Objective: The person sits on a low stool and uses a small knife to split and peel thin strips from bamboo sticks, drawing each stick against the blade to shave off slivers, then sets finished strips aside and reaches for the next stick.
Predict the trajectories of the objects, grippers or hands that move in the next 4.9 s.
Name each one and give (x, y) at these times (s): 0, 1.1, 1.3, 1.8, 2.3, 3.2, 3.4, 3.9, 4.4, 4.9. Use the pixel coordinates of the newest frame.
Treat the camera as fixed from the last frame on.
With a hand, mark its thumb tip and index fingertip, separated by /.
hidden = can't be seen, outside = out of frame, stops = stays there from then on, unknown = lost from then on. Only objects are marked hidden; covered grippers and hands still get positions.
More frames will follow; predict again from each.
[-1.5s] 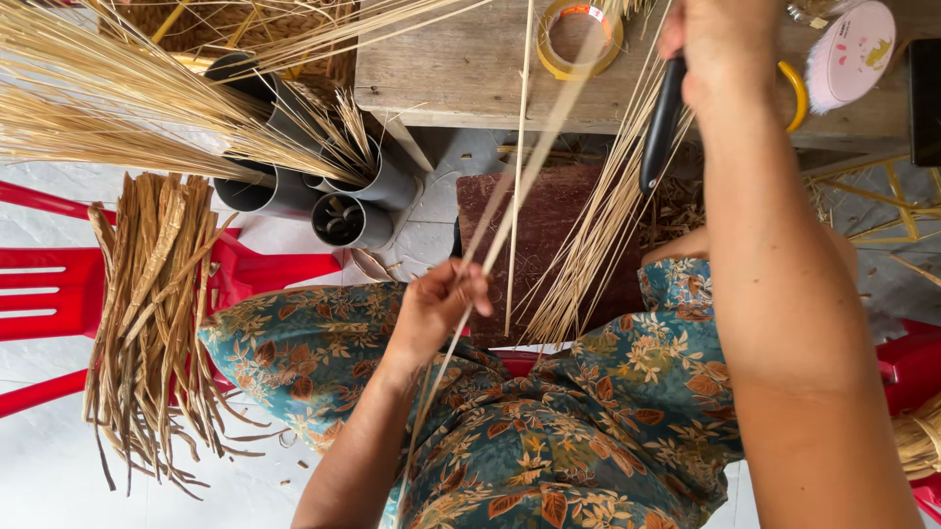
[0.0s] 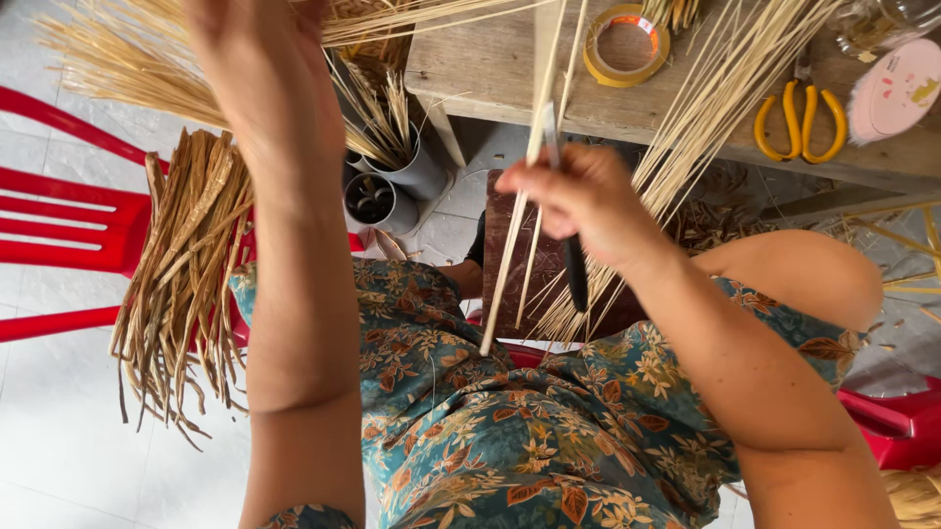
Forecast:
small black-handled knife: (565, 213) (612, 166) (606, 176) (592, 312) (607, 218) (590, 244) (591, 244) (605, 251) (608, 249) (590, 241)
flat bamboo stick: (541, 73) (563, 118) (580, 95) (475, 75) (498, 89) (524, 106) (523, 105) (526, 107) (524, 117) (553, 123)
thin bamboo strip: (522, 191) (524, 158) stops
left hand: (303, 4)/(323, 4) (532, 210)/(550, 215) (535, 207)/(548, 212) (484, 107)/(502, 104) (504, 101)/(523, 87) (547, 151)/(548, 95) (551, 158)/(549, 95) (562, 166)/(558, 108) (555, 168)/(568, 123) (561, 192)/(591, 168)
right hand: (522, 185)/(516, 193) (564, 179)/(559, 138) (557, 184)/(575, 175) (562, 330)/(572, 319) (586, 236)/(571, 185) (586, 257)/(587, 200) (586, 258)/(587, 200) (602, 263)/(603, 207) stops

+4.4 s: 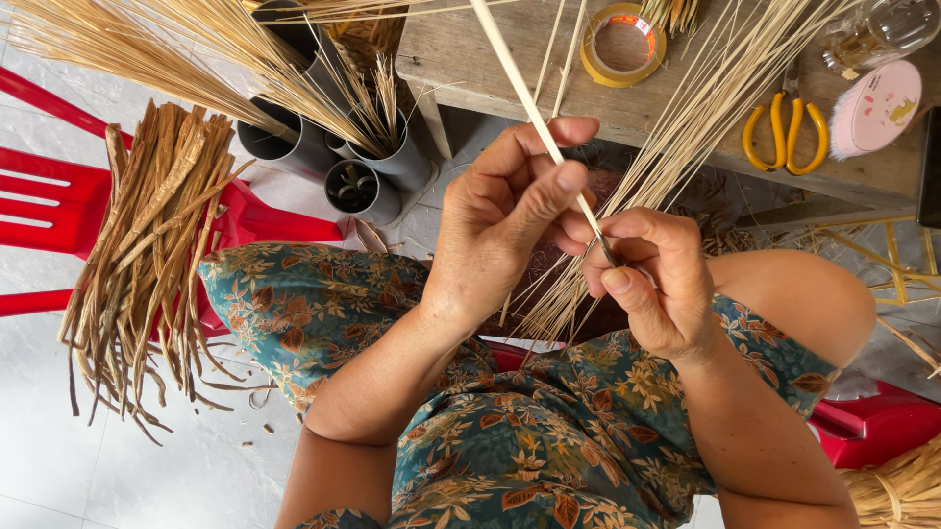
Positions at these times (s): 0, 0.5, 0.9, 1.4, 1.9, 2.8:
small black-handled knife: (615, 262) (594, 251) (592, 241) (624, 203) (694, 175) (757, 193)
flat bamboo stick: (537, 118) (565, 126) (552, 125) (633, 158) (673, 177) (712, 150)
left hand: (569, 175)/(584, 128) (574, 201)/(604, 177) (560, 259)/(556, 267) (538, 330)/(535, 340) (479, 393)/(488, 375) (495, 307)/(506, 330)
right hand: (612, 276)/(618, 221) (605, 272)/(616, 220) (570, 253)/(586, 210) (603, 216)/(611, 166) (670, 185)/(695, 142) (738, 140)/(755, 107)

